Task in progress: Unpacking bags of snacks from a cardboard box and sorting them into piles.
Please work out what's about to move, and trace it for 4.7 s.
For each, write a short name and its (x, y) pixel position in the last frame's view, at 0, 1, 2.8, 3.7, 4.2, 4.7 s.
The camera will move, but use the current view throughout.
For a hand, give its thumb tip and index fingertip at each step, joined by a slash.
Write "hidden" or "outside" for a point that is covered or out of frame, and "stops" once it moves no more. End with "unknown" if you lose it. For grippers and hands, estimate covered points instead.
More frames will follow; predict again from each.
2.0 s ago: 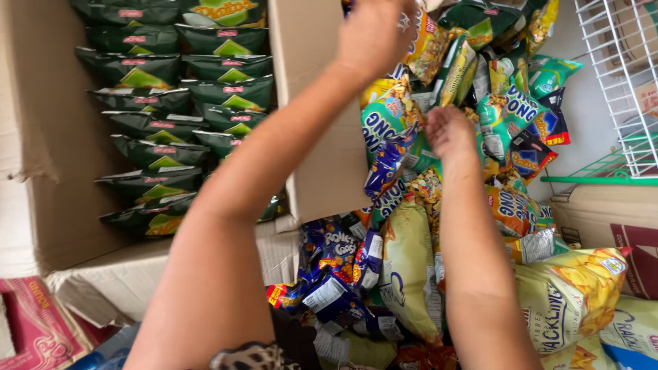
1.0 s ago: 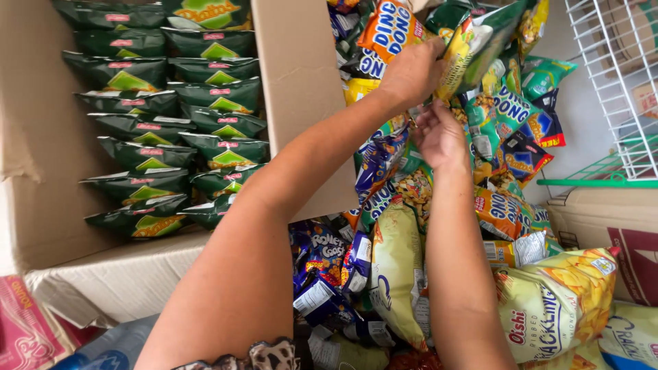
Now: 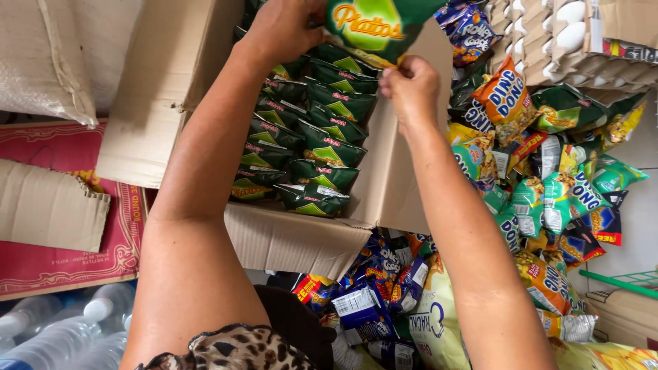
green Piattos chip bag: (372, 25) (358, 33) (388, 47) stops
green Piattos chip bag: (563, 111) (563, 111) (562, 112) (647, 117) (614, 96) (447, 48)
left hand: (326, 38)/(320, 21) (324, 47)/(319, 32) (560, 99)/(556, 95) (593, 126)/(630, 77) (565, 110)/(565, 79) (409, 53)/(391, 41)
right hand: (386, 69)/(391, 66) (344, 75)/(382, 49) (564, 119)/(585, 100) outside (608, 141)/(619, 121) (456, 80)/(467, 67)

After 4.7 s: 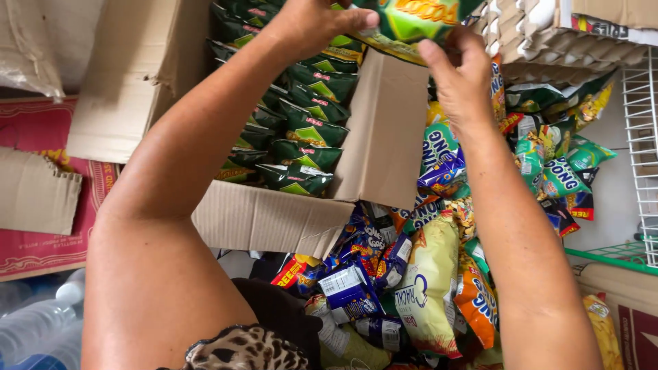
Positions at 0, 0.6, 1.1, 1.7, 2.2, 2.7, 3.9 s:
green Piattos chip bag: (413, 21) (337, 44) (345, 49) (336, 62) stops
orange Ding Dong snack bag: (497, 87) (497, 87) (497, 87) (497, 87) (492, 101) (501, 128) (494, 142)
left hand: (372, 20)/(354, 8) (305, 53)/(301, 47) (316, 57)/(304, 45) (322, 41)/(317, 9) (460, 109)/(464, 94) (470, 137)/(477, 124) (458, 75)/(465, 68)
right hand: (421, 46)/(432, 35) (339, 79)/(359, 42) (346, 90)/(350, 64) (453, 53)/(451, 52) (497, 112)/(494, 110) (523, 103)/(518, 101) (485, 93)/(478, 89)

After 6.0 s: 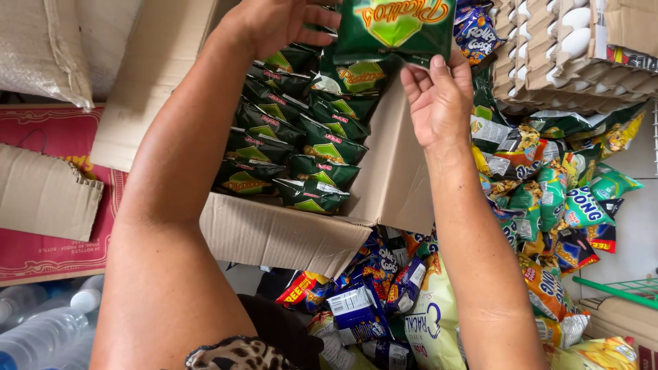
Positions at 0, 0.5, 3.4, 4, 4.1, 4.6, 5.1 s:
green Piattos chip bag: (396, 26) (355, 14) (308, 15) (319, 26) (326, 23) (333, 36) (335, 29)
left hand: outside (282, 2)/(281, 6) unknown
right hand: (437, 58)/(442, 48) (344, 28)/(349, 8) (314, 74)/(315, 23) (320, 69)/(329, 11) (324, 70)/(335, 11) (344, 90)/(338, 65) (528, 115)/(524, 105)

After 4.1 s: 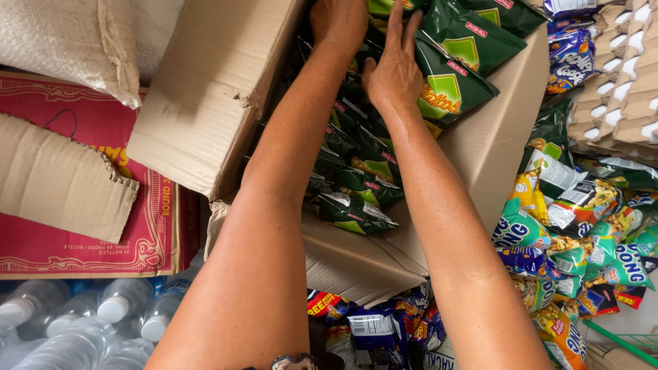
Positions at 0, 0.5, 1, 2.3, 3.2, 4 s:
green Piattos chip bag: (389, 10) (390, 24) (395, 17) hidden hidden hidden
green Piattos chip bag: (553, 142) (553, 142) hidden (639, 156) outside (377, 9)
left hand: (353, 1)/(351, 1) (386, 17)/(381, 15) unknown
right hand: (372, 64)/outside (398, 103)/(397, 71) (583, 160)/(582, 148) (569, 205)/(592, 196) (599, 181)/(625, 164) (381, 98)/(403, 51)

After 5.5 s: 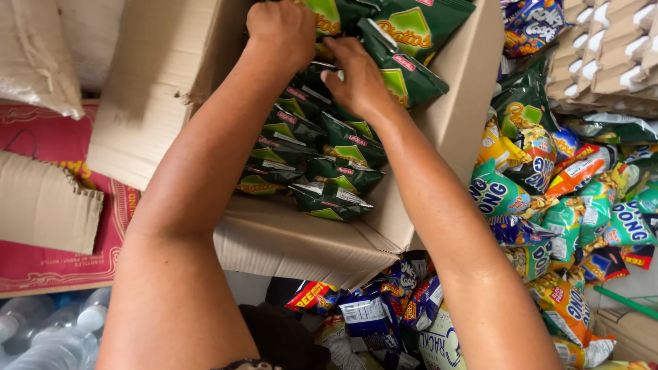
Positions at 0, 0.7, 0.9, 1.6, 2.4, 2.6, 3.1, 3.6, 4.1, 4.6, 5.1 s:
green Piattos chip bag: (522, 108) hidden hidden (533, 100) (606, 79) (557, 56) (349, 24) (306, 20) (323, 11) (331, 18) (306, 22)
left hand: (302, 36)/(297, 21) (413, 53)/(407, 44) (576, 99)/(580, 82) (490, 105)/(479, 76) unknown
right hand: (326, 76)/(327, 40) (488, 117)/(470, 117) (570, 104)/(558, 98) (504, 127)/(499, 136) (571, 116)/(575, 103) (530, 96)/(551, 88) (363, 84)/(370, 68) (308, 97)/(349, 33) (307, 93)/(332, 26) (312, 99)/(330, 42) (515, 115)/(486, 127)

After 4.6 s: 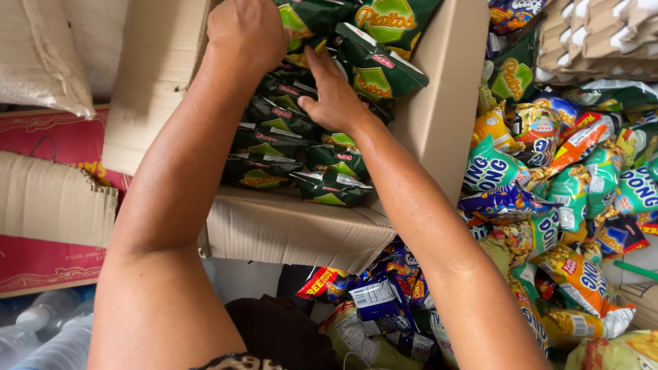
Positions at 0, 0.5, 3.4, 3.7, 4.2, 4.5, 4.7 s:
green Piattos chip bag: (305, 23) outside stops
green Piattos chip bag: (512, 72) hidden (291, 23) (268, 44) (271, 55) (267, 51) (267, 38)
left hand: (286, 34)/(259, 23) (395, 49)/(388, 40) (230, 28)/(231, 18) (221, 45)/(219, 23) (231, 53)/(222, 41) (232, 48)/(214, 40) (242, 46)/(205, 23)
right hand: (300, 100)/(310, 45) (483, 88)/(459, 104) (318, 76)/(318, 70) (289, 93)/(292, 76) (288, 125)/(283, 87) (304, 135)/(298, 90) (332, 130)/(322, 103)

